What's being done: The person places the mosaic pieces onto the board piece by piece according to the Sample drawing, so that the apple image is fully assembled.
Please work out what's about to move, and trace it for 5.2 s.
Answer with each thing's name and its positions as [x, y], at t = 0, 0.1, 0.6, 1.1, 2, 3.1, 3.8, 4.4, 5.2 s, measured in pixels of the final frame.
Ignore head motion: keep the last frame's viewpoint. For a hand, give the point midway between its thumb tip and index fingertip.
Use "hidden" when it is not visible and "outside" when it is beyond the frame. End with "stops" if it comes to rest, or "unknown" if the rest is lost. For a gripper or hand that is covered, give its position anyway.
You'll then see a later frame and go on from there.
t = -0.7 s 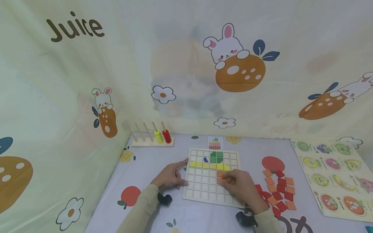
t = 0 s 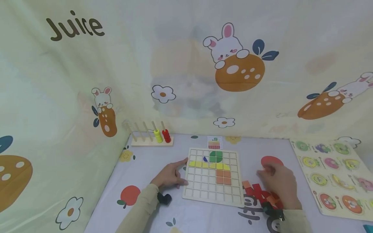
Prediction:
orange square mosaic tile: [267, 172] [267, 172] [266, 172] [266, 166] [223, 167] [212, 172] stops
orange square mosaic tile: [246, 184] [246, 184] [246, 184] [246, 184] [246, 184] [246, 184] [246, 184] [246, 184] [242, 172]
right hand: [264, 167] [269, 168] [268, 170] [268, 164] [228, 164] [218, 170] [245, 175] [248, 181] [243, 167]

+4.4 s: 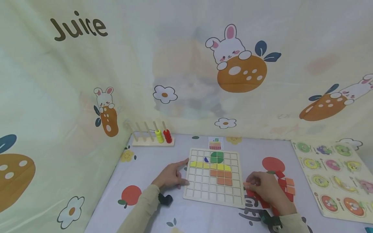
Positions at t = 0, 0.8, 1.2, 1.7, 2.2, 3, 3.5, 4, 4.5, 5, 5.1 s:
orange square mosaic tile: [247, 185] [244, 173] [227, 172] [217, 177] [213, 180] stops
right hand: [249, 182] [244, 168] [232, 168] [221, 174] [218, 179] [217, 177] [218, 178] [218, 178] [245, 168] [270, 174] [270, 175]

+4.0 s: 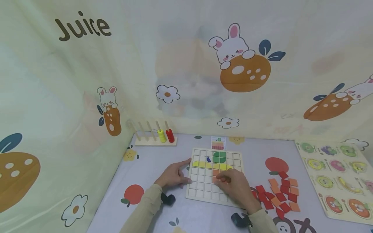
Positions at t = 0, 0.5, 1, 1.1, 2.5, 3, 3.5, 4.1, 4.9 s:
orange square mosaic tile: [273, 183] [272, 182] [272, 182] [272, 181] [234, 166] [211, 170] [209, 172] stops
right hand: [220, 178] [248, 168] [274, 174] [274, 175] [237, 163] [215, 168] stops

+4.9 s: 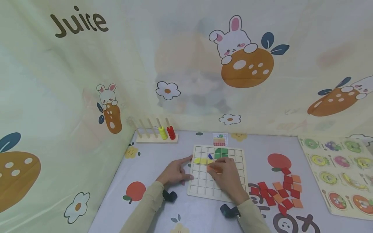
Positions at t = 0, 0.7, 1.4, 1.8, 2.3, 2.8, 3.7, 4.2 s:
orange square mosaic tile: [277, 186] [277, 186] [277, 186] [277, 186] [278, 186] [277, 187] [240, 172] [215, 175]
right hand: [215, 165] [281, 181] [284, 183] [282, 183] [281, 184] [279, 183] [244, 168] [219, 172]

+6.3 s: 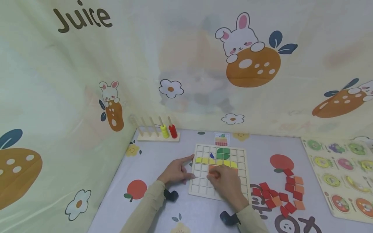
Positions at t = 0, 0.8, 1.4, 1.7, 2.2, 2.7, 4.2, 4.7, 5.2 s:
orange square mosaic tile: [277, 201] [277, 201] [277, 201] [277, 201] [276, 199] [277, 197] [262, 182] [241, 172] [214, 167]
right hand: [214, 172] [223, 171] [284, 184] [282, 190] [276, 193] [277, 194] [265, 175] [246, 169] [219, 164]

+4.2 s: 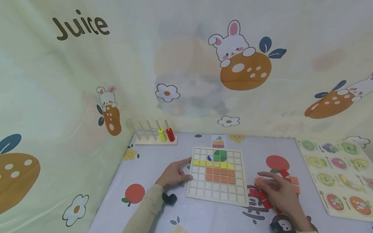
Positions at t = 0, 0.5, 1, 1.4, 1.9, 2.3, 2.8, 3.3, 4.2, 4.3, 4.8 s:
orange square mosaic tile: [259, 183] [238, 173] [211, 168] [203, 170] stops
right hand: [261, 175] [243, 170] [216, 166] [208, 168] [209, 167] [208, 167] [235, 165] unknown

